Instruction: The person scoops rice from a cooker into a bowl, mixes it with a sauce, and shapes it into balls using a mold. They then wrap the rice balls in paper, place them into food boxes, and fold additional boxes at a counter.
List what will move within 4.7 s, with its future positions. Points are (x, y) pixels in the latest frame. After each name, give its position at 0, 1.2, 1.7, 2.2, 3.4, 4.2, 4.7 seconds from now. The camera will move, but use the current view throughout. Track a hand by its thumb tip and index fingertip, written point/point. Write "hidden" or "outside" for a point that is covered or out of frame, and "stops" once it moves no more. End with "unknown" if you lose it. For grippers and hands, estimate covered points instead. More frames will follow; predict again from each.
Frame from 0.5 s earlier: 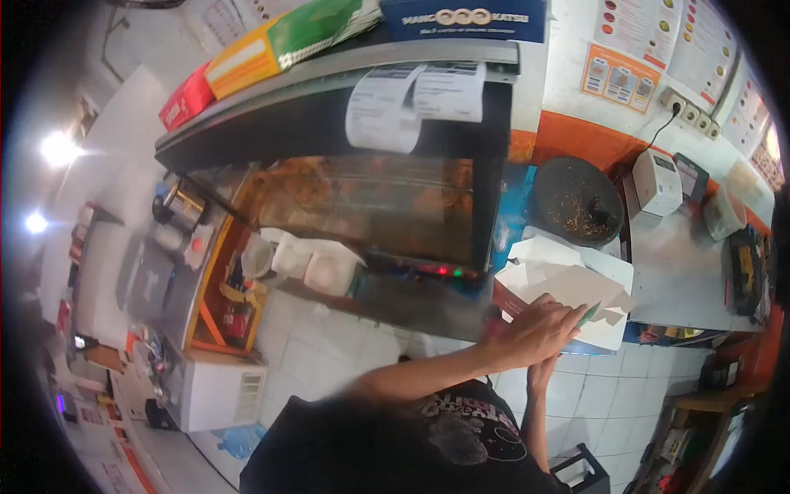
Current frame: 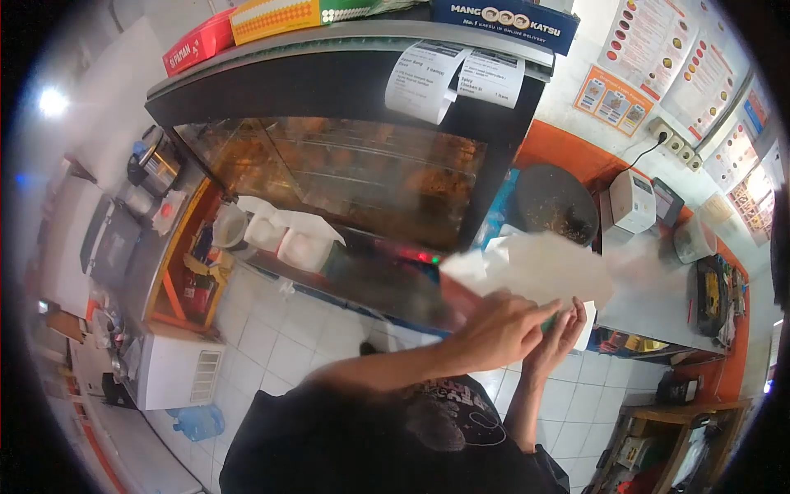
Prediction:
red and green cardboard food box: (525, 282) (340, 260) (311, 260) (336, 264) (373, 267) (363, 261) (363, 261)
red and green cardboard food box: (500, 245) (500, 245) (500, 245) (500, 245) (500, 245) (519, 280) (545, 327)
left hand: (537, 328)/(558, 300) (334, 276)/(338, 244) (332, 244)/(343, 256) (345, 311)/(351, 311) (327, 269)/(332, 256) (491, 327)/(502, 315) (533, 359)/(548, 341)
right hand: (574, 319)/(580, 300) (375, 289)/(394, 267) (332, 290)/(337, 267) (354, 318)/(397, 288) (386, 293)/(406, 297) (521, 328)/(520, 333) (547, 360)/(547, 352)

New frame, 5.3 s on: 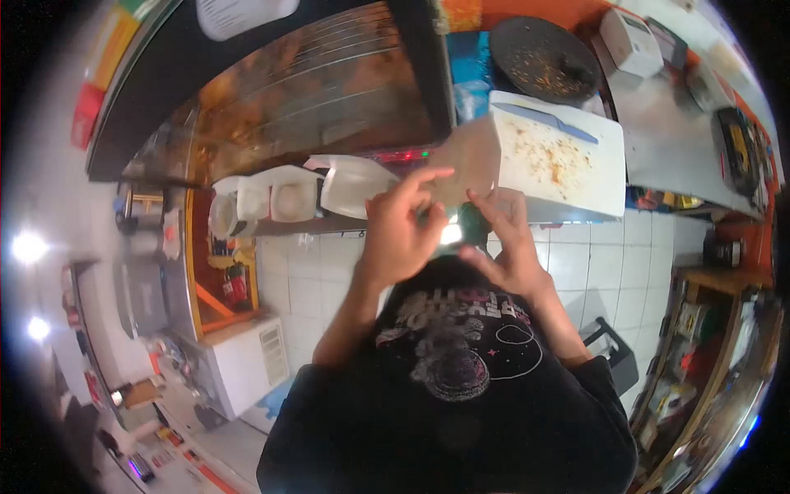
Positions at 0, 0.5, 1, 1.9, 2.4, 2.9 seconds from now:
red and green cardboard food box: (463, 185) (404, 215) (389, 213) (401, 166) (412, 199) (421, 233)
left hand: (436, 208)/(445, 174) (331, 252)/(333, 228) (360, 192)/(375, 182) (446, 214)/(451, 206) (420, 263)/(423, 261) (377, 265)/(376, 257)
right hand: (464, 245)/(471, 202) (466, 195)/(461, 165) (419, 253)/(405, 218) (451, 213)/(482, 154) (521, 195)/(521, 185) (461, 243)/(464, 215)

